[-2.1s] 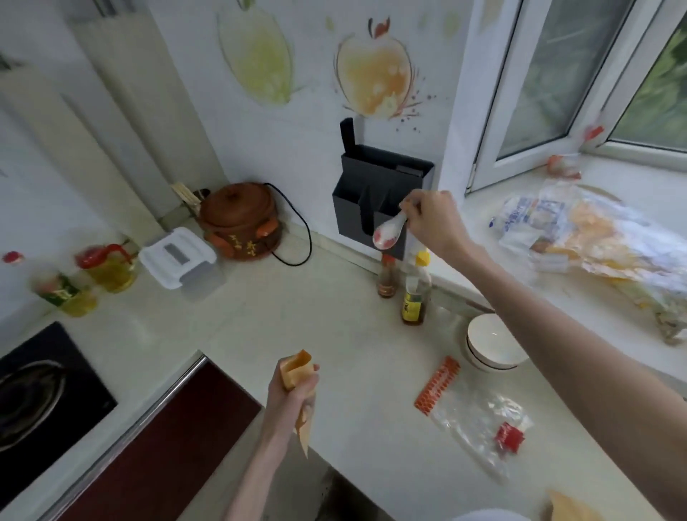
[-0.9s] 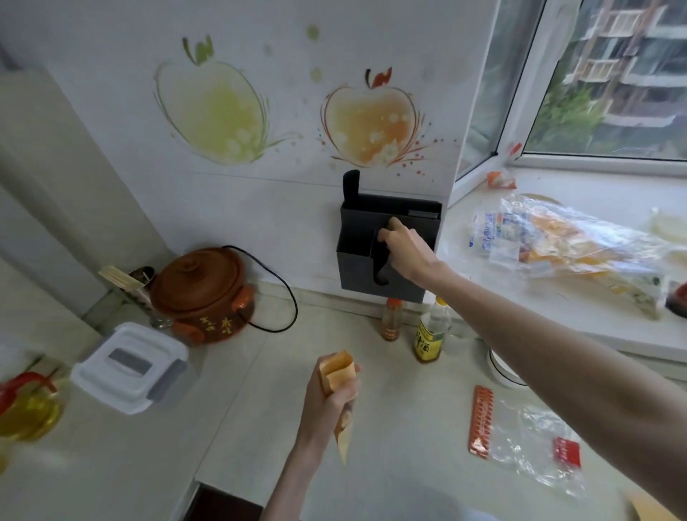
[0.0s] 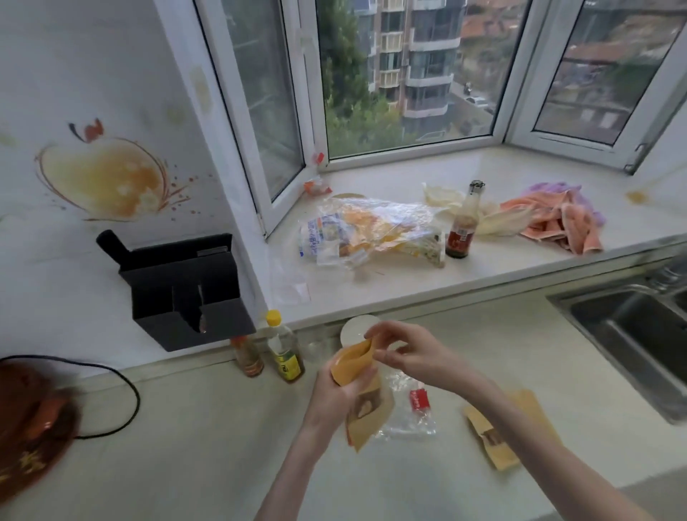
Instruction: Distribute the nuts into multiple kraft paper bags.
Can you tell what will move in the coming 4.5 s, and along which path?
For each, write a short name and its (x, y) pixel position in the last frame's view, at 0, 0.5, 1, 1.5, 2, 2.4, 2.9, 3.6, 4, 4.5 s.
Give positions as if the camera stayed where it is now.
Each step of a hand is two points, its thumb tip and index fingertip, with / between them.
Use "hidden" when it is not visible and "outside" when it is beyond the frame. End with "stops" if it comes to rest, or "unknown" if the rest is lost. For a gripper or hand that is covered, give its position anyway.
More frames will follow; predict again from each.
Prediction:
kraft paper bag: (363, 395) (505, 385) (551, 361) (557, 337) (578, 343) (578, 347) (580, 346) (571, 383) (567, 427) (584, 393)
left hand: (377, 365)/(373, 350) (504, 355)/(492, 347) (514, 331)/(521, 326) (520, 313)/(523, 308) (528, 315)/(543, 311) (542, 323)/(542, 319) (548, 315)/(551, 316) (519, 348)/(524, 346) (518, 392)/(511, 392) (496, 407)/(512, 417)
right hand: (374, 353)/(365, 341) (497, 352)/(510, 355) (534, 327)/(553, 341) (552, 305)/(552, 305) (564, 305)/(569, 307) (559, 309)/(550, 314) (566, 310)/(555, 309) (556, 340)/(561, 340) (558, 430)/(547, 423) (586, 396)/(592, 387)

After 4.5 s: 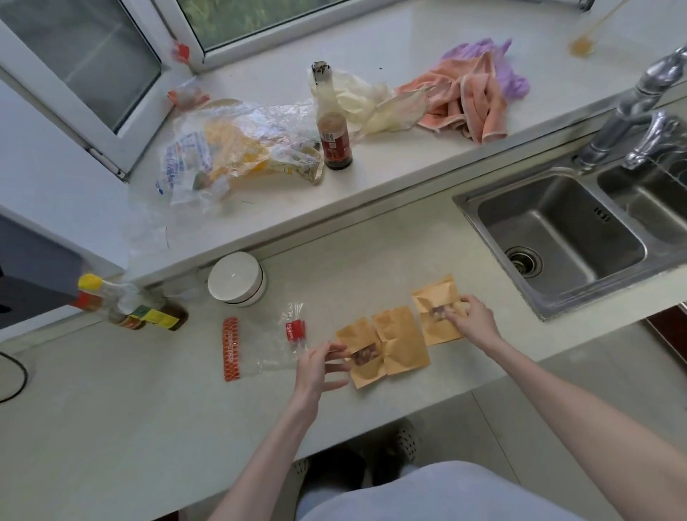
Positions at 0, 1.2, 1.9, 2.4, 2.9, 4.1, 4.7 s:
kraft paper bag: (400, 339) (376, 316) (296, 279) (292, 303) (304, 310) (357, 377) (483, 298)
left hand: (328, 344)/(346, 350) (327, 341)/(336, 340) (287, 256)/(286, 251) (278, 270)/(278, 266) (306, 267)/(303, 267) (326, 346)/(328, 341) (328, 374)/(340, 362)
right hand: (444, 312)/(457, 300) (370, 308)/(372, 302) (318, 244)/(313, 245) (322, 254)/(310, 264) (325, 257)/(311, 265) (373, 376)/(369, 365) (498, 317)/(505, 302)

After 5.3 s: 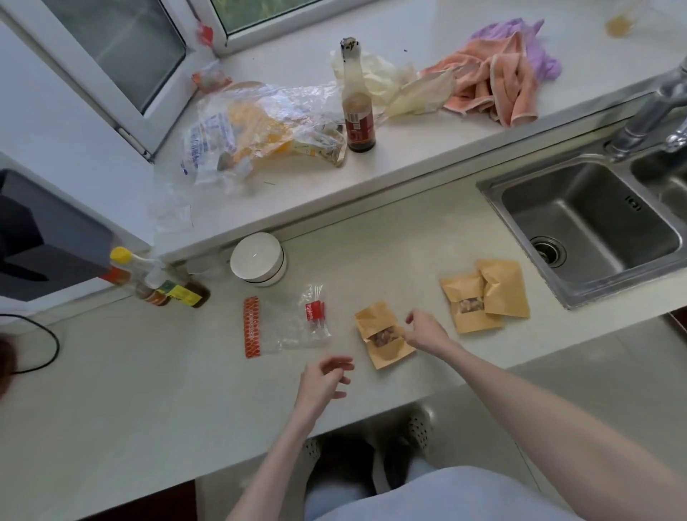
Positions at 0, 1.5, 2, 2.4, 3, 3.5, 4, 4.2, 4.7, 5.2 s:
kraft paper bag: (383, 335) (342, 286) (329, 255) (326, 245) (332, 226) (340, 218) (351, 233) (358, 251) (364, 247) (362, 228)
left hand: (339, 371)/(351, 360) (318, 284)/(320, 277) (297, 244)/(299, 237) (291, 229)/(290, 228) (314, 215)/(308, 202) (330, 179)/(325, 167) (335, 190)/(344, 192) (336, 198)/(342, 200) (333, 207)/(338, 209) (330, 207)/(339, 207)
right hand: (403, 332)/(409, 322) (347, 296)/(356, 275) (349, 229)/(350, 236) (354, 213)/(356, 222) (354, 188)/(359, 198) (336, 179)/(337, 172) (366, 189)/(351, 195) (374, 196)/(362, 202) (387, 196)/(375, 199) (402, 190)/(381, 196)

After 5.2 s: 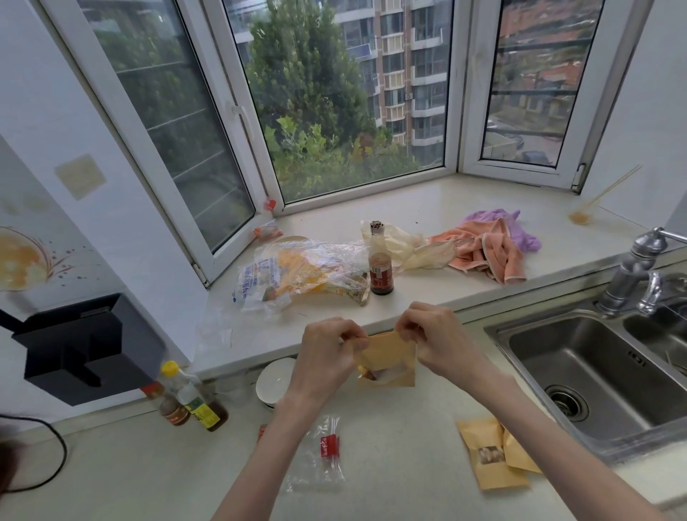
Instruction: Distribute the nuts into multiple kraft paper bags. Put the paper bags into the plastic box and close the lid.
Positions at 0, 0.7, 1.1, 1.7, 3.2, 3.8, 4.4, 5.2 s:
kraft paper bag: (386, 361) (391, 373) (407, 400) (445, 426) (460, 443) stops
left hand: (362, 343)/(369, 343) (385, 361)/(385, 360) (407, 374)/(402, 376) (435, 389)/(439, 389) (414, 459)/(429, 448) (430, 463)/(443, 453) outside unknown
right hand: (417, 333)/(401, 337) (409, 352)/(398, 352) (416, 371)/(412, 373) (457, 440)/(456, 432) (537, 503)/(515, 489) outside outside outside

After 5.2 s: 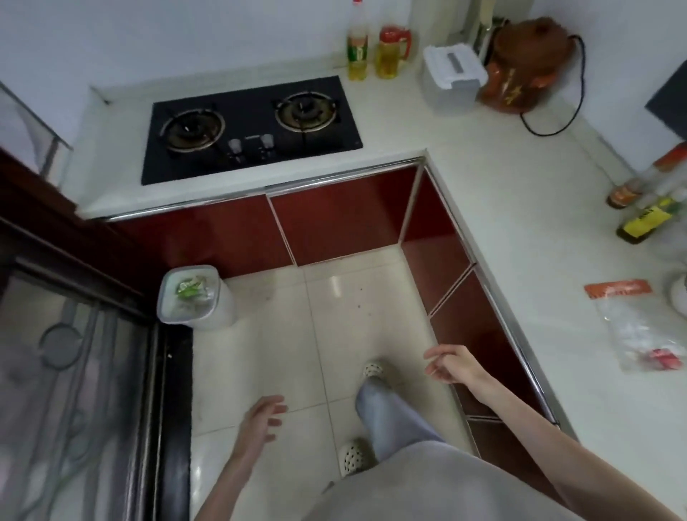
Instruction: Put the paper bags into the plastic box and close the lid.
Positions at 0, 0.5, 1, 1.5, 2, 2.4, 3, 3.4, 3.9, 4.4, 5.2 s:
clear plastic box with gray latches: (451, 92) (451, 92) (451, 92) (451, 92) (451, 92) (441, 94) (432, 103) (427, 133) (467, 164) (508, 245) (560, 405)
white box lid with gray handle: (454, 64) (454, 64) (454, 64) (454, 64) (454, 64) (452, 69) (448, 79) (454, 106) (507, 138) (561, 236) (625, 429)
left hand: (274, 405)/(285, 402) (293, 289)/(302, 288) (295, 252)/(304, 256) (316, 163)/(323, 167) (385, 83)/(388, 90) (425, 51)/(429, 54) (441, 51)/(426, 67) (445, 68)/(429, 86) (497, 85)/(486, 100) (569, 164)/(555, 183) (658, 340)/(629, 358)
right hand: (448, 368)/(428, 362) (465, 372)/(452, 370) (448, 273)/(436, 272) (431, 210)/(425, 204) (444, 139)/(440, 132) (457, 98)/(455, 100) (465, 97)/(461, 102) (479, 118)/(473, 129) (524, 154)/(532, 163) (591, 269)/(572, 278) outside

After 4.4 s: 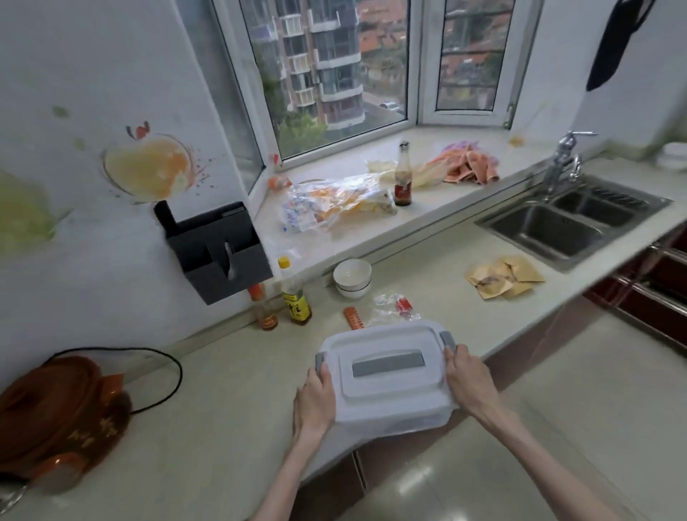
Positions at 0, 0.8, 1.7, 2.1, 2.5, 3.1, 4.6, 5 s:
kraft paper bag: (488, 280) (488, 280) (488, 280) (488, 280) (488, 280) (488, 280) (489, 278) (490, 265)
clear plastic box with gray latches: (389, 414) (522, 365) (491, 311) (470, 316) (474, 309) (465, 295) stops
white box lid with gray handle: (388, 367) (523, 330) (484, 294) (460, 305) (465, 302) (444, 261) (431, 264) (431, 264)
left hand: (323, 363)/(328, 373) (472, 312)/(479, 325) (439, 295)/(452, 306) (422, 318)/(433, 326) (428, 315)/(432, 315) (421, 265)/(412, 265) (501, 277)/(465, 272) (505, 261)/(489, 264)
right hand: (448, 349)/(448, 360) (600, 317)/(594, 332) (530, 266)/(526, 279) (496, 271)/(494, 284) (494, 275)/(493, 277) (478, 246)/(470, 245) (520, 268)/(533, 261) (529, 261)/(534, 255)

